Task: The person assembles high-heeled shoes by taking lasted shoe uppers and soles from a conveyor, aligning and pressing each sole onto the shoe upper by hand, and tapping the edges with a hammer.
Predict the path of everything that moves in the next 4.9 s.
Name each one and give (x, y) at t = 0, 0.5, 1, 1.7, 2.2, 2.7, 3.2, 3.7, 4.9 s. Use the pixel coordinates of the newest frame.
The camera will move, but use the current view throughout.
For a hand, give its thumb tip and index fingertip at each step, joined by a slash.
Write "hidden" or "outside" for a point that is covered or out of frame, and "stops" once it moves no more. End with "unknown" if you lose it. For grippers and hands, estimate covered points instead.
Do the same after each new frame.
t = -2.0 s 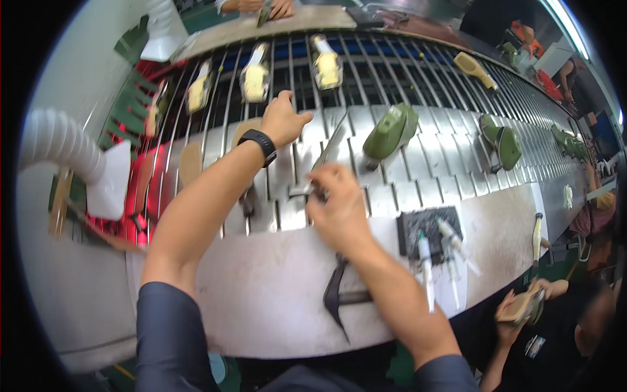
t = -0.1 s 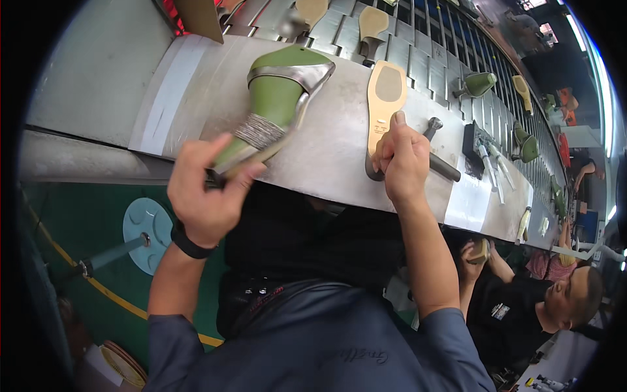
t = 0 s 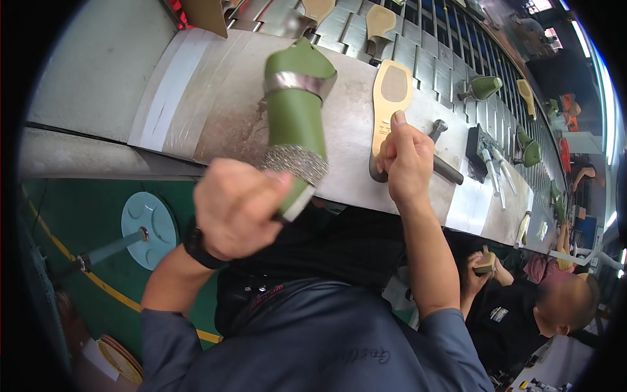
silver strappy shoe upper on green last: (296, 122) (324, 142) (331, 151) (478, 194) (520, 186) (493, 184) (456, 216) (444, 188) (360, 217)
tan sole with metallic heel: (391, 110) (391, 114) (382, 213) (423, 213) (409, 203) (427, 225) (449, 206) (462, 178) (319, 248)
left hand: (286, 192)/(285, 175) (324, 218)/(339, 218) (326, 215)/(346, 215) (452, 90)/(439, 32) (526, 221)/(472, 95) (508, 222)/(474, 116) (499, 148)/(486, 110) (491, 121)/(489, 78) (342, 205)/(314, 173)
right hand: (398, 112)/(392, 155) (384, 140)/(390, 144) (397, 250)/(380, 231) (416, 224)/(390, 206) (411, 225)/(375, 213) (413, 237)/(383, 231) (453, 208)/(408, 186) (471, 164)/(431, 150) (340, 255)/(355, 255)

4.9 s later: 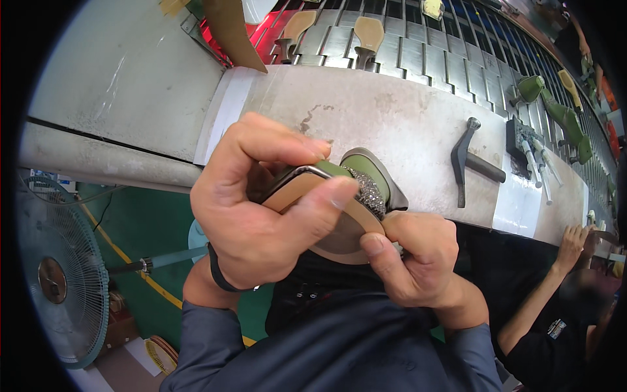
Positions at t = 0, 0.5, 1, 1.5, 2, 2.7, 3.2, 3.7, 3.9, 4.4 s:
silver strappy shoe upper on green last: (348, 186) (450, 216) (351, 167) (381, 196) (377, 186) (383, 174) (389, 173) (388, 173) (381, 147) (363, 161)
tan sole with metallic heel: (328, 220) (442, 247) (351, 180) (404, 204) (396, 199) (407, 180) (416, 179) (416, 180) (390, 127) (370, 182)
left hand: (333, 177)/(309, 153) (306, 127)/(385, 155) (308, 102)/(327, 107) (407, 116)/(412, 127) (378, 89)/(416, 125) (423, 86)/(423, 95) (428, 91)/(424, 101) (419, 80)/(417, 92) (342, 99)/(332, 87) (369, 200)/(364, 151)
right hand: (358, 237)/(373, 239) (426, 239)/(457, 158) (402, 221)/(413, 192) (423, 180)/(425, 158) (413, 169)/(418, 148) (421, 120)/(429, 104) (405, 124)/(408, 122) (398, 131)/(404, 111) (367, 129)/(387, 111) (377, 186)/(372, 137)

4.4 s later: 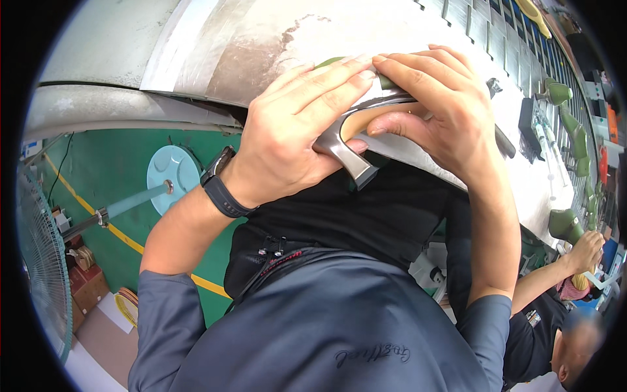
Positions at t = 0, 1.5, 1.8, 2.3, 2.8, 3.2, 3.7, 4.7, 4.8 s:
silver strappy shoe upper on green last: (367, 88) (405, 76) (414, 75) (397, 77) (400, 72) (396, 73) (423, 77) stops
tan sole with metallic heel: (372, 118) (424, 94) (434, 87) (418, 93) (420, 92) (418, 95) (437, 96) (436, 87) (437, 87)
dark cobbler's hammer: (498, 132) (474, 118) (513, 138) (490, 113) (490, 108) (511, 103) (513, 83) (474, 143) (455, 151)
left hand: (366, 142)/(374, 74) (420, 99)/(445, 26) (427, 95)/(454, 30) (429, 53)/(422, 39) (438, 60)/(426, 32) (434, 59)/(430, 32) (427, 124)/(442, 27) (420, 109)/(437, 26) (420, 105)/(445, 21)
right hand: (380, 126)/(385, 59) (489, 138)/(477, 97) (487, 115)/(486, 94) (490, 101)/(472, 80) (484, 103)/(467, 81) (493, 89)/(479, 71) (501, 63)/(483, 54) (451, 128)/(466, 103) (426, 133)/(449, 105)

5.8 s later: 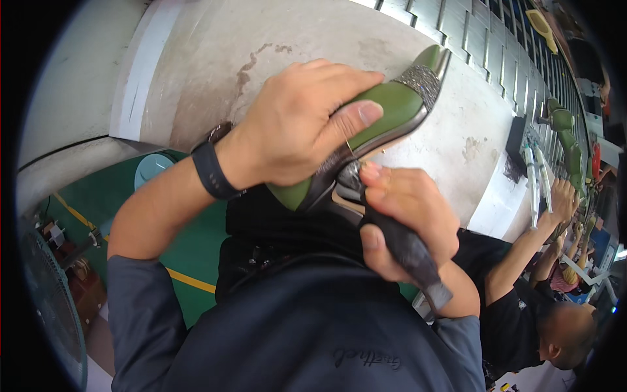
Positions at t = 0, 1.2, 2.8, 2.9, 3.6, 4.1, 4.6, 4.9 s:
silver strappy shoe upper on green last: (367, 122) (419, 137) (324, 130) (325, 132) (333, 126) (341, 134) (345, 136) (335, 127)
tan sole with metallic heel: (384, 145) (503, 215) (368, 136) (370, 138) (376, 129) (382, 133) (387, 142) (379, 137)
dark cobbler's hammer: (394, 230) (518, 309) (428, 242) (425, 251) (446, 217) (448, 149) (452, 138) (458, 96)
left hand: (370, 108)/(377, 73) (496, 212)/(574, 171) (346, 188)/(354, 181) (346, 189)/(354, 181) (353, 202)/(357, 191) (357, 215)/(365, 208) (366, 210)/(370, 204) (362, 194)/(367, 186)
right hand: (364, 217)/(374, 186) outside/(539, 317) (396, 255)/(405, 222) (390, 264)/(399, 233) (428, 222)/(427, 188) (430, 136)/(420, 118) (420, 120)/(416, 101) (416, 72)/(409, 73)

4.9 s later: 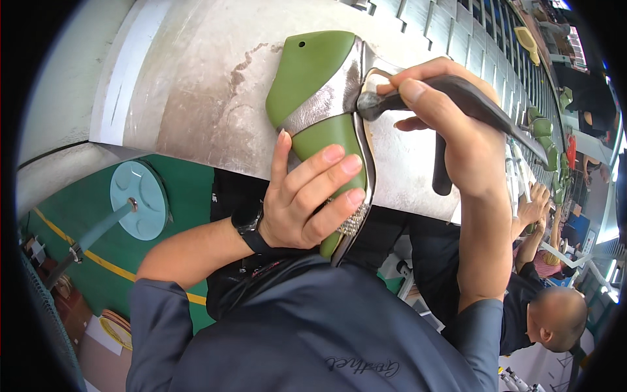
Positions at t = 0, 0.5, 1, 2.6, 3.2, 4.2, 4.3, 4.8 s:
silver strappy shoe upper on green last: (323, 132) (328, 129) (335, 106) (506, 64) stops
tan sole with metallic heel: (369, 142) (374, 146) (355, 186) (487, 63) stops
dark cobbler's hammer: (446, 103) (490, 262) (435, 153) (424, 156) (424, 156) (424, 156) (424, 156) (496, 172)
silver strappy shoe upper on green last: hidden hidden hidden outside outside (307, 64) (300, 82) (294, 54)
tan sole with metallic heel: outside outside outside (452, 11) (490, 32) (471, 52) (458, 68) (486, 113)
left hand: (351, 198)/(359, 191) (354, 197)/(363, 184) (218, 208)/(231, 128) (432, 38)/(442, 26) outside (218, 136)/(191, 59) (208, 146)/(177, 90) (222, 112)/(191, 85)
right hand: (411, 81)/(401, 81) (477, 264)/(474, 220) (454, 169)/(456, 131) (454, 60)/(481, 51) (462, 62)/(468, 54) (486, 57)/(479, 42) (461, 64)/(457, 45) (434, 120)/(466, 108)

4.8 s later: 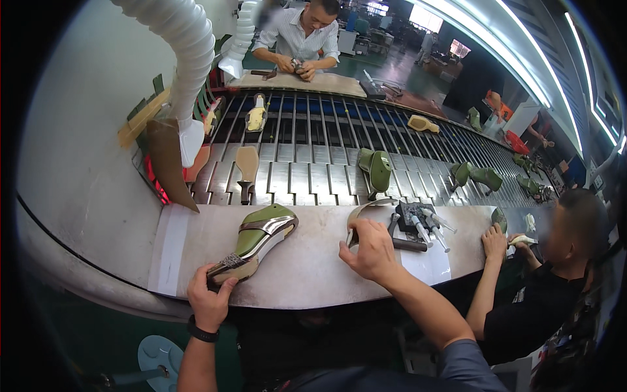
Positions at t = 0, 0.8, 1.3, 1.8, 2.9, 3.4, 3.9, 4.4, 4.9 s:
dark cobbler's hammer: (397, 238) (387, 248) stops
silver strappy shoe upper on green last: (255, 242) (295, 271) (309, 286) (289, 259) (277, 280) (280, 287) (279, 288) (295, 294) (310, 279)
tan sole with metallic heel: (362, 216) (341, 232) (341, 240) (354, 260) (322, 305) (315, 310) (326, 302) (338, 296) (355, 266)
left hand: (235, 276)/(216, 264) (291, 324)/(299, 313) (308, 330)/(322, 324) (295, 242)/(289, 211) (298, 305)/(312, 239) (325, 336)/(317, 259) (311, 301)/(327, 248) (297, 247)/(340, 248) (321, 229)/(338, 209)
right hand: (343, 241)/(352, 222) (331, 251)/(346, 271) (348, 285)/(360, 262) (369, 301)/(369, 287) (331, 310)/(312, 314) (331, 317)/(314, 321) (341, 308)/(321, 311) (351, 300)/(327, 296) (366, 255)/(339, 265)

